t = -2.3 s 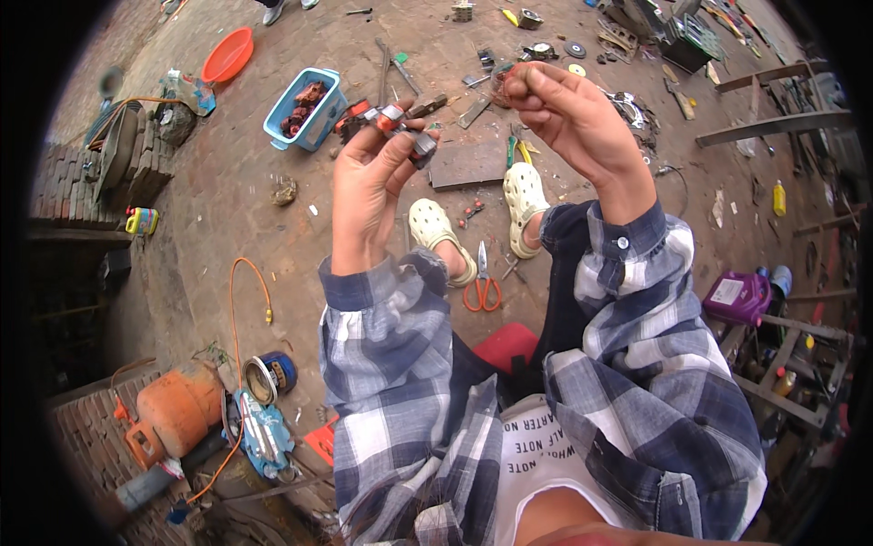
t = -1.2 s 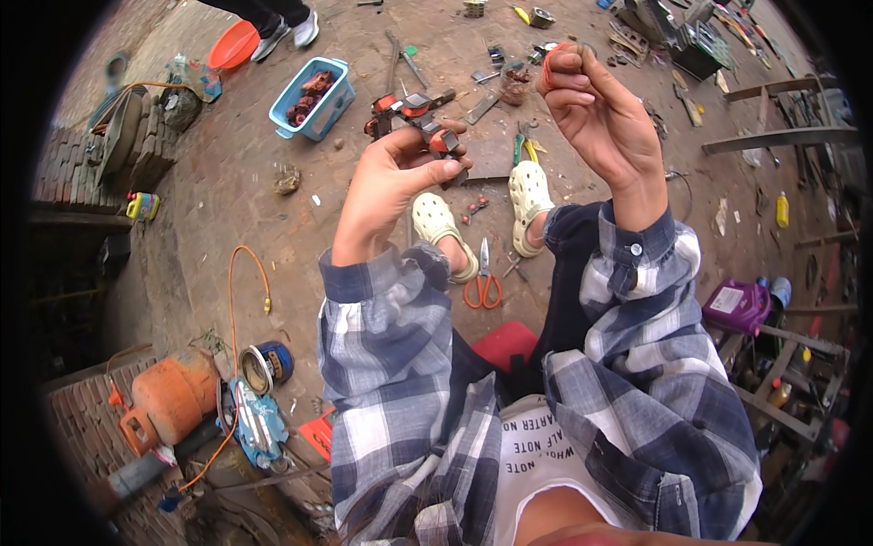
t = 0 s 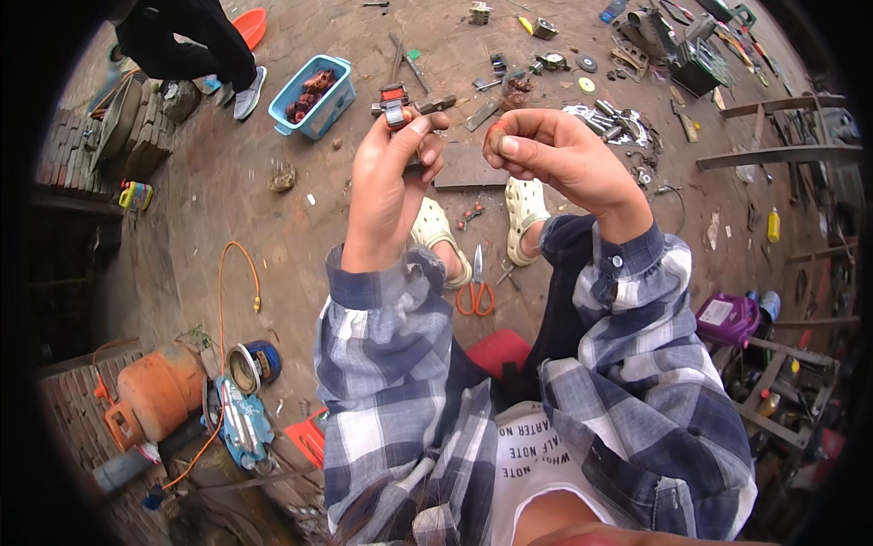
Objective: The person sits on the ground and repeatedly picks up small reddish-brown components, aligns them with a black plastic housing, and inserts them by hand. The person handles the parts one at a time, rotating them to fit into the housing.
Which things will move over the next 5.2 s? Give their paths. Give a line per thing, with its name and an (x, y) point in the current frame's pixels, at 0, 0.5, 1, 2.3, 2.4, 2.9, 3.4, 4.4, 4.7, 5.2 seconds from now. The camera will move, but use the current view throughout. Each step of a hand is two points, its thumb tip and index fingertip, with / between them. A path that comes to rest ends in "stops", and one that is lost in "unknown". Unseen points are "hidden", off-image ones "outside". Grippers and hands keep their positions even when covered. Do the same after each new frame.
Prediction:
motor stator with copper coils: (398, 117) (416, 119) (410, 122) (414, 122) (416, 119) (411, 124) (425, 122) (407, 125) stops
small coil of copper wire: (495, 138) (487, 145) (487, 180) (469, 169) (472, 165) (496, 112) (482, 106) (464, 136) (466, 149) (474, 150)
left hand: (426, 128)/(419, 119) (464, 148)/(434, 127) (456, 165)/(430, 138) (454, 154)/(433, 135) (455, 156)/(433, 135) (456, 146)/(434, 128) (471, 150)/(448, 127) (437, 160)/(443, 128) (435, 151)/(435, 115) (468, 160)/(445, 133)
right hand: (502, 143)/(495, 153) (494, 146)/(481, 154) (486, 167)/(486, 180) (465, 170)/(468, 170) (468, 162)/(463, 172) (520, 99)/(490, 113) (498, 101)/(474, 107) (470, 141)/(465, 135) (466, 160)/(466, 150) (478, 154)/(467, 163)

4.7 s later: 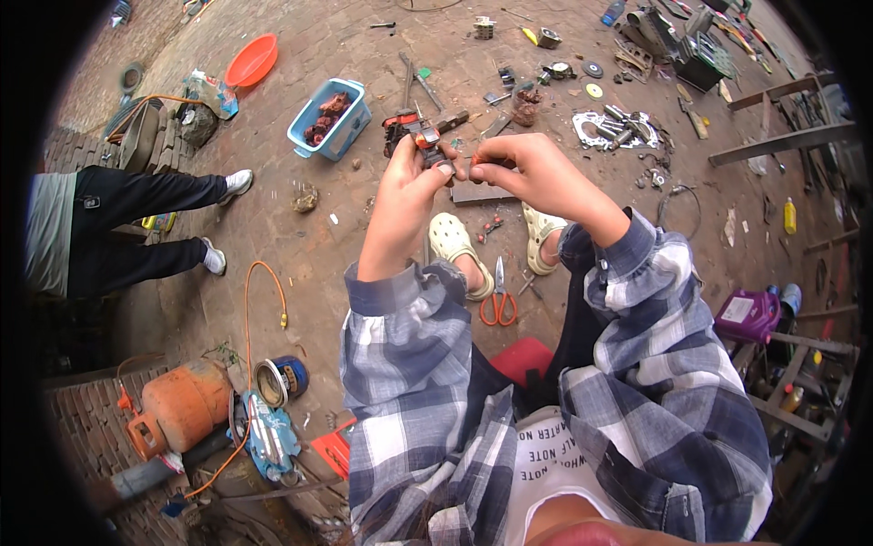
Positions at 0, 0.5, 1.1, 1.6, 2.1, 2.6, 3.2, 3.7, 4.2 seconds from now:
motor stator with copper coils: (417, 141) (419, 138) (420, 137) (430, 148) (440, 144) (382, 137) (444, 144) (392, 133) (415, 135)
small coil of copper wire: (477, 164) (483, 164) (522, 104) (535, 84) (523, 79) (491, 180) (538, 75) (483, 167) (525, 100)
left hand: (449, 167)/(446, 132) (480, 174)/(457, 149) (445, 142)/(440, 125) (482, 187)/(464, 155) (489, 196)/(480, 146) (445, 159)/(425, 133) (491, 196)/(482, 147) (456, 165)/(438, 137) (466, 168)/(456, 125)
right hand: (478, 174)/(478, 164) (487, 168)/(478, 177) (541, 104)/(516, 114) (569, 74)/(538, 71) (529, 93)/(528, 86) (502, 180)/(496, 190) (539, 83)/(525, 77) (495, 166)/(488, 176) (557, 89)/(534, 90)

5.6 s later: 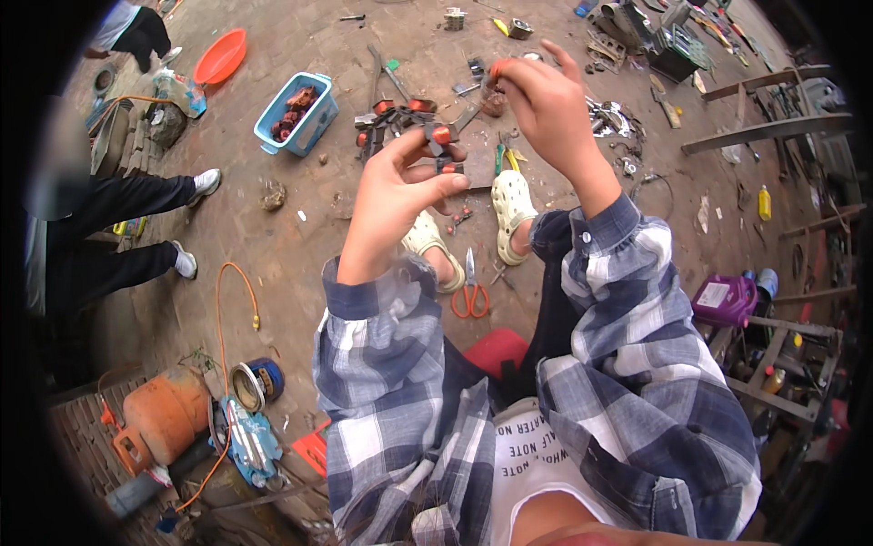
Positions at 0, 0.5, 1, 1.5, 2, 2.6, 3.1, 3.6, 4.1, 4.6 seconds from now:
motor stator with copper coils: (408, 134) (372, 131) (389, 126) (392, 127) (390, 124) (397, 122) (383, 129) (374, 122) (396, 124) (353, 133)
small coil of copper wire: (498, 68) (456, 143) (458, 108) (459, 122) (448, 107) (484, 94) (476, 92) (451, 138) (473, 84) (471, 140)
left hand: (458, 177)/(449, 137) (431, 155)/(414, 129) (450, 157)/(434, 126) (456, 167)/(432, 135) (456, 161)/(431, 129) (451, 169)/(435, 129) (438, 172)/(414, 129) (443, 156)/(423, 128) (447, 164)/(431, 125) (415, 137)/(398, 116)
right hand: (511, 81)/(505, 75) (469, 145)/(457, 158) (469, 120)/(464, 117) (472, 115)/(464, 138) (456, 118)/(450, 109) (481, 103)/(477, 103) (497, 100)/(472, 102) (457, 153)/(455, 139) (479, 109)/(453, 99) (477, 120)/(482, 147)

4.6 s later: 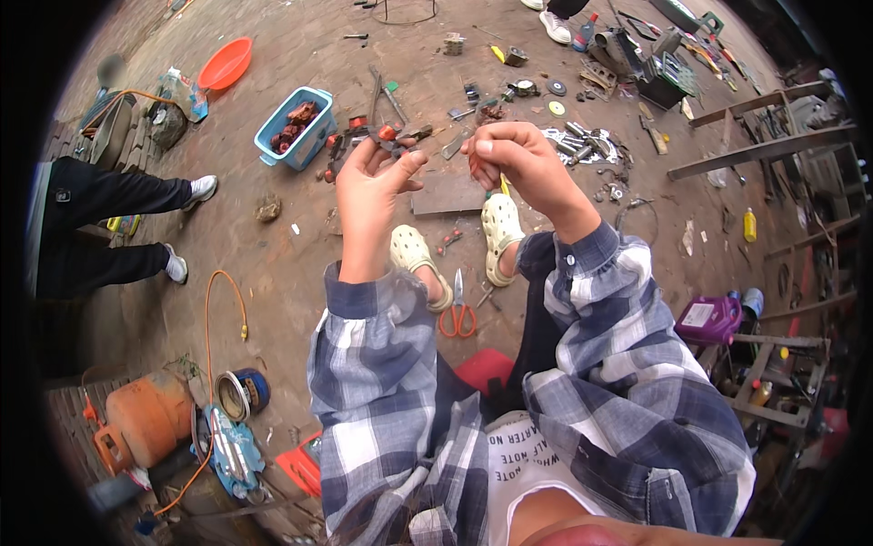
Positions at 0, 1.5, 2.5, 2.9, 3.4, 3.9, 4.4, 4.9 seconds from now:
motor stator with copper coils: (366, 146) (368, 142) (405, 147) (359, 141) (404, 143) (392, 149) (380, 150) (406, 154)
small coil of copper wire: (476, 160) hidden (468, 123) (451, 193) (474, 92) (457, 144) (495, 126) (476, 161)
left hand: (423, 154)/(408, 134) (415, 172)/(400, 142) (442, 195)/(422, 150) (424, 173)/(396, 146) (453, 188)/(430, 148) (446, 184)/(423, 150) (441, 154)/(427, 137) (464, 170)/(452, 155)
right hand: (483, 142)/(486, 167) (424, 159)/(434, 149) (472, 133)/(467, 130) (462, 196)/(454, 193) (480, 123)/(465, 98) (463, 134)/(459, 153) (510, 114)/(503, 135) (491, 153)/(486, 175)

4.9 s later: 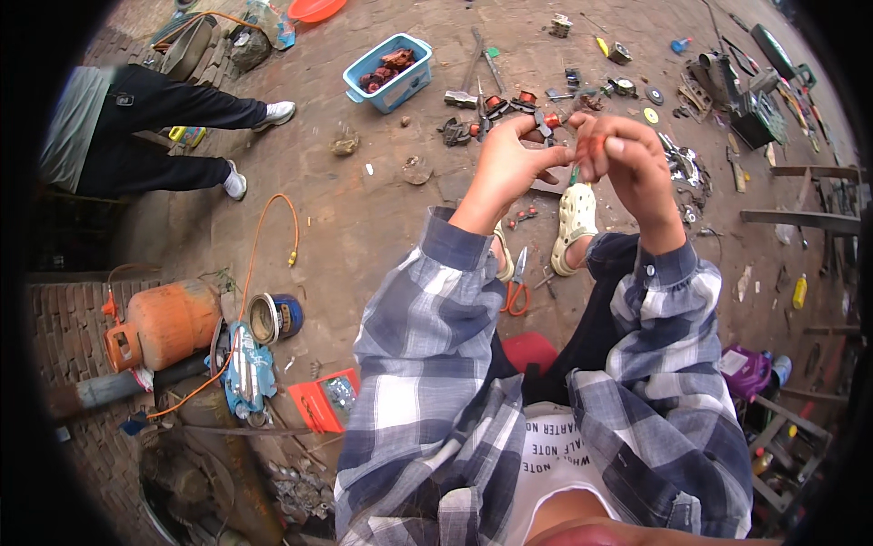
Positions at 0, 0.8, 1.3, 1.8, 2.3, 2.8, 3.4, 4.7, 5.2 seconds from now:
motor stator with copper coils: (514, 119) (484, 103) (544, 117) (495, 103) (525, 106) (529, 113) (495, 104) (486, 108) (519, 102)
small coil of copper wire: (595, 145) (594, 141) (625, 87) (560, 123) (612, 113) (614, 88) (576, 139) (593, 119) (573, 110)
left hand: (571, 150)/(559, 132) (545, 138)/(527, 110) (588, 174)/(571, 141) (549, 144)/(521, 113) (580, 152)/(560, 119) (572, 158)/(553, 127) (552, 146)/(523, 111) (545, 148)/(522, 122) (569, 155)/(542, 120)
right hand: (611, 142)/(600, 162) (589, 128)/(592, 156) (646, 86)/(615, 87) (566, 130)/(563, 122) (618, 102)/(608, 115) (634, 92)/(614, 82) (570, 130)/(571, 149) (603, 100)/(600, 123) (577, 121)/(578, 110)

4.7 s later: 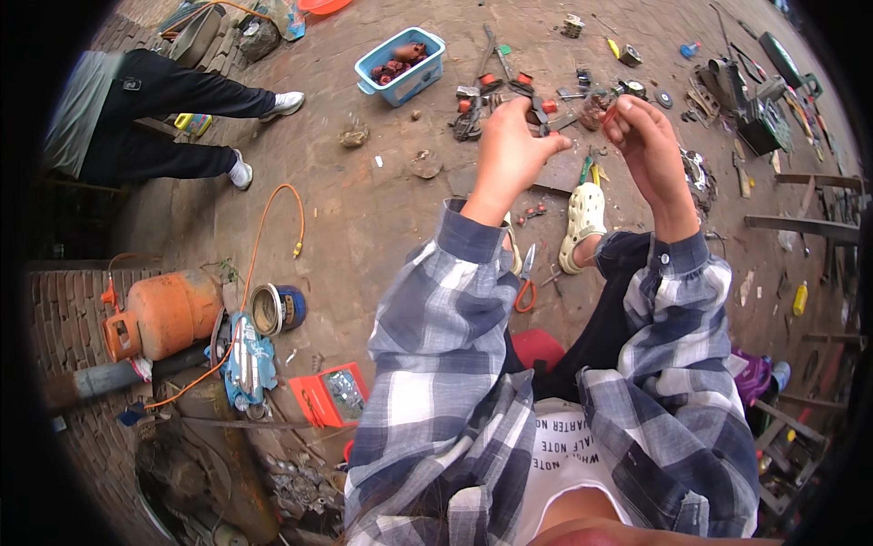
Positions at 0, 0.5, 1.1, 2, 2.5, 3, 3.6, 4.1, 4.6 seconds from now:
motor stator with copper coils: (505, 102) (538, 98) (543, 101) (535, 102) (521, 105) (489, 98) (543, 112) (554, 119) (503, 101)
small coil of copper wire: (612, 117) (591, 108) (611, 92) (622, 103) (621, 93) (621, 151) (647, 79) (614, 116) (623, 130)
left hand: (562, 144)/(540, 117) (585, 152)/(559, 116) (595, 146)/(573, 122) (583, 145)/(564, 115) (561, 155)/(539, 118) (548, 124)/(532, 108) (582, 172)/(560, 131) (587, 177)/(569, 136) (568, 124)/(548, 108)
right hand: (624, 99)/(620, 122) (595, 119)/(595, 108) (618, 101)/(595, 85) (611, 114)/(618, 109) (622, 103)/(607, 100) (618, 153)/(613, 157) (631, 117)/(641, 70) (621, 107)/(612, 126) (637, 115)/(634, 135)

